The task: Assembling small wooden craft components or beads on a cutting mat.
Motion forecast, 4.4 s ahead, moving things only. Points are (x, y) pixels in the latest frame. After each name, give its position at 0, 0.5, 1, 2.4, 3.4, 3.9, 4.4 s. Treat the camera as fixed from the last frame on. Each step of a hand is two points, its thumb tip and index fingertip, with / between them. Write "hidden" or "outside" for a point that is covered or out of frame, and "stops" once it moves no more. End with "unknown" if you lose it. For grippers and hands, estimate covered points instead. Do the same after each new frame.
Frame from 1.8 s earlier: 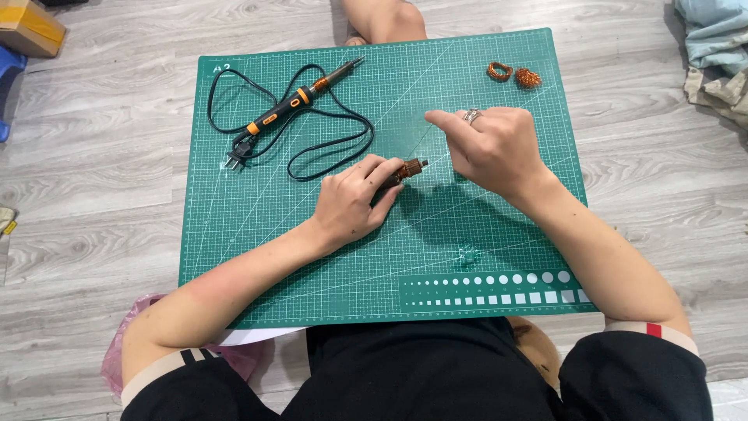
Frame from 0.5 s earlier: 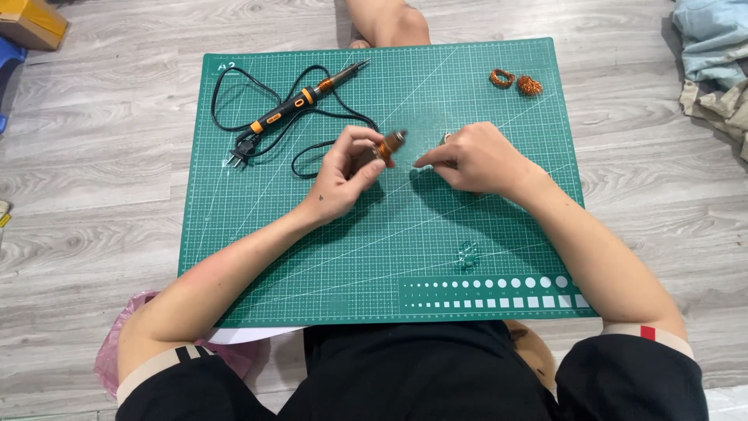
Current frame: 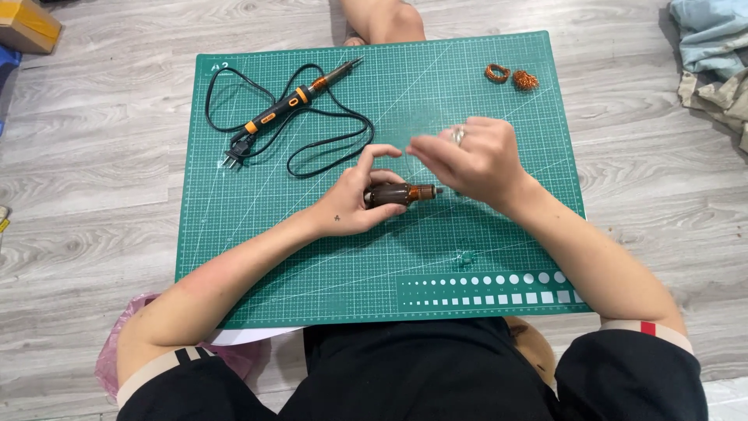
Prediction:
motor armature with copper windings: (397, 194) (377, 160) (397, 194) (386, 182) (384, 166) (400, 201) (389, 188)
left hand: (399, 209)/(400, 157) (386, 169)/(386, 146) (401, 209)/(407, 184) (400, 191)/(400, 171) (392, 176)/(392, 151) (405, 212)/(410, 190) (402, 199)/(409, 179)
right hand: (420, 139)/(416, 143) (419, 164)/(424, 181) (426, 162)/(417, 164) (402, 168)/(415, 183) (416, 160)/(412, 165) (413, 175)/(425, 170) (402, 173)/(412, 178)

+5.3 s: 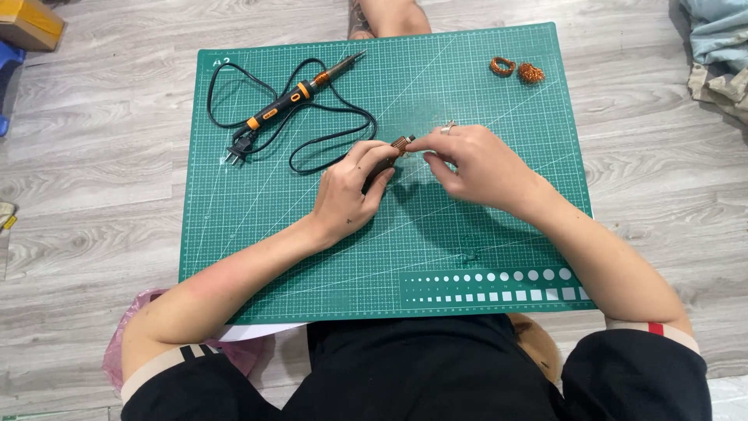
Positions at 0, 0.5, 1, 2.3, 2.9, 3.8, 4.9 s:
motor armature with copper windings: (386, 159) (359, 137) (366, 139) (353, 132) (350, 120) (337, 114) (370, 144)
left hand: (391, 167)/(399, 152) (366, 141)/(370, 130) (371, 145)/(375, 133) (361, 139)/(362, 128) (353, 131)/(368, 130) (343, 124)/(349, 125) (380, 152)/(384, 154)
right hand: (430, 150)/(411, 150) (452, 142)/(432, 144) (479, 125)/(461, 125) (479, 133)/(485, 92) (410, 164)/(449, 188) (501, 79)/(509, 109) (404, 149)/(398, 153)

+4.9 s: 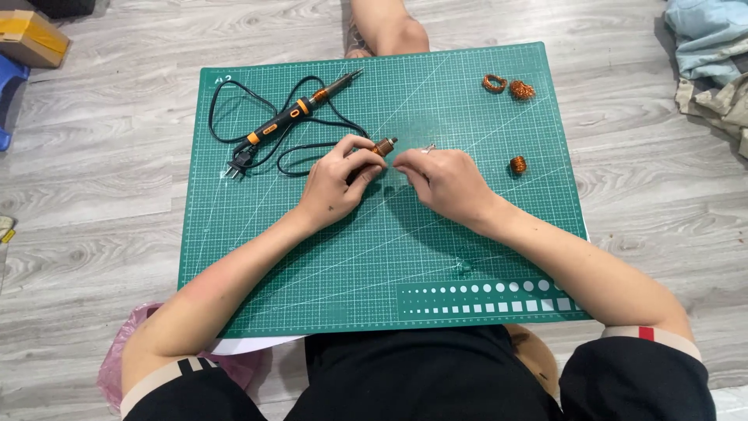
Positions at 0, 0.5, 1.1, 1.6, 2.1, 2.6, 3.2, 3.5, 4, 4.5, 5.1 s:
motor armature with copper windings: (370, 158) (369, 156) (388, 186) (384, 183) (384, 164) (400, 197) (387, 172) (402, 196) (380, 165) (395, 195) (385, 174)
left hand: (380, 165)/(384, 167) (376, 165)/(378, 122) (395, 194)/(405, 171) (395, 192)/(396, 166) (391, 175)/(391, 144) (400, 207)/(400, 185) (392, 184)/(385, 166) (401, 207)/(399, 184) (387, 176)/(378, 158) (395, 205)/(394, 183) (388, 186)/(378, 166)
right hand: (403, 162)/(398, 166) (412, 164)/(400, 166) (411, 156)/(409, 156) (401, 166)/(414, 177) (412, 164)/(415, 174) (414, 163)/(414, 163) (426, 164)/(422, 166) (410, 171)/(416, 173) (413, 180)/(408, 180) (409, 177)/(418, 178) (406, 174)/(408, 176)

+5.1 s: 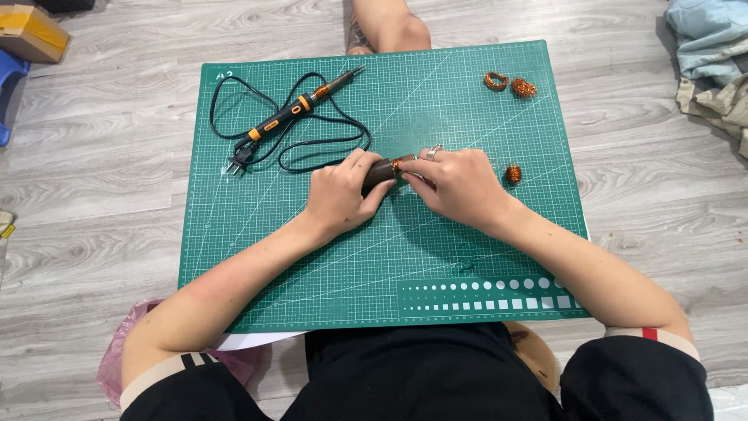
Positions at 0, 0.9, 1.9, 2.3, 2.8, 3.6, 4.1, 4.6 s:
motor armature with copper windings: (386, 171) (390, 183) (370, 161) (348, 142) (324, 133) (362, 153) (391, 191) (386, 176)
left hand: (388, 182)/(378, 162) (396, 194)/(391, 172) (384, 162)/(375, 179) (346, 138)/(362, 151) (316, 127)/(340, 144) (371, 151)/(374, 165) (406, 200)/(398, 191) (393, 188)/(395, 162)
right hand: (407, 171)/(409, 172) (409, 175)/(424, 179) (412, 175)/(400, 175) (415, 171)/(404, 161) (444, 160)/(432, 160) (403, 186)/(393, 171) (419, 154)/(415, 158) (400, 181)/(400, 183)

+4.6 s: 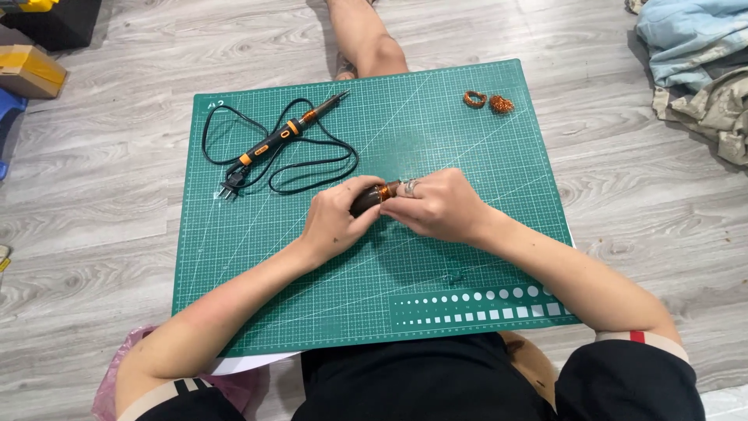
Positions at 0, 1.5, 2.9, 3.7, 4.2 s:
motor armature with copper windings: (374, 196) (366, 182) (395, 229) (385, 215) (381, 195)
left hand: (381, 207)/(381, 182) (376, 190)/(377, 175) (396, 237)/(399, 210) (388, 219)/(389, 208) (384, 204)/(383, 184)
right hand: (386, 200)/(386, 202) (395, 191)/(393, 191) (408, 192)/(392, 191) (397, 205)/(396, 211) (400, 205)/(400, 199)

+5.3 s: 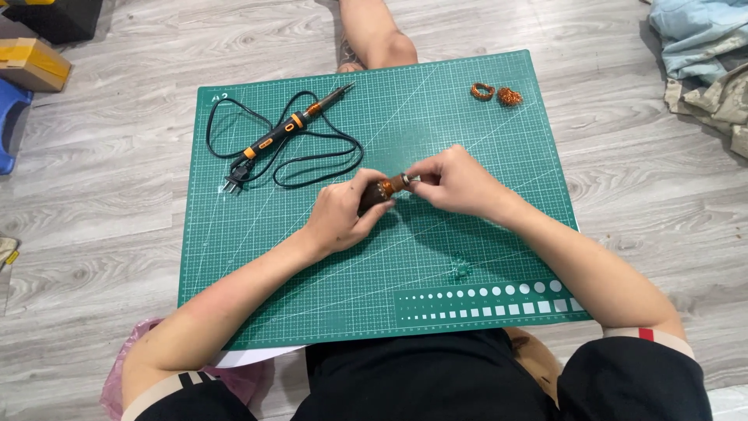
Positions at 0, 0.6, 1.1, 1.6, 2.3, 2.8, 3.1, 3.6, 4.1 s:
motor armature with copper windings: (383, 191) (380, 190) (378, 189) (395, 207) (372, 178) (394, 213) (381, 204) (369, 182) (392, 214)
left hand: (389, 202)/(383, 179) (385, 197)/(383, 173) (389, 197)/(380, 176) (397, 212)/(394, 192) (385, 186)/(375, 167) (396, 214)/(396, 197) (390, 207)/(389, 189) (382, 189)/(379, 169) (395, 218)/(396, 200)
right hand: (414, 186)/(402, 186) (394, 195)/(401, 195) (410, 177)/(403, 181) (406, 173)/(415, 171) (401, 180)/(398, 185) (406, 180)/(421, 178) (394, 194)/(415, 199) (409, 185)/(405, 188) (407, 187)/(406, 188)

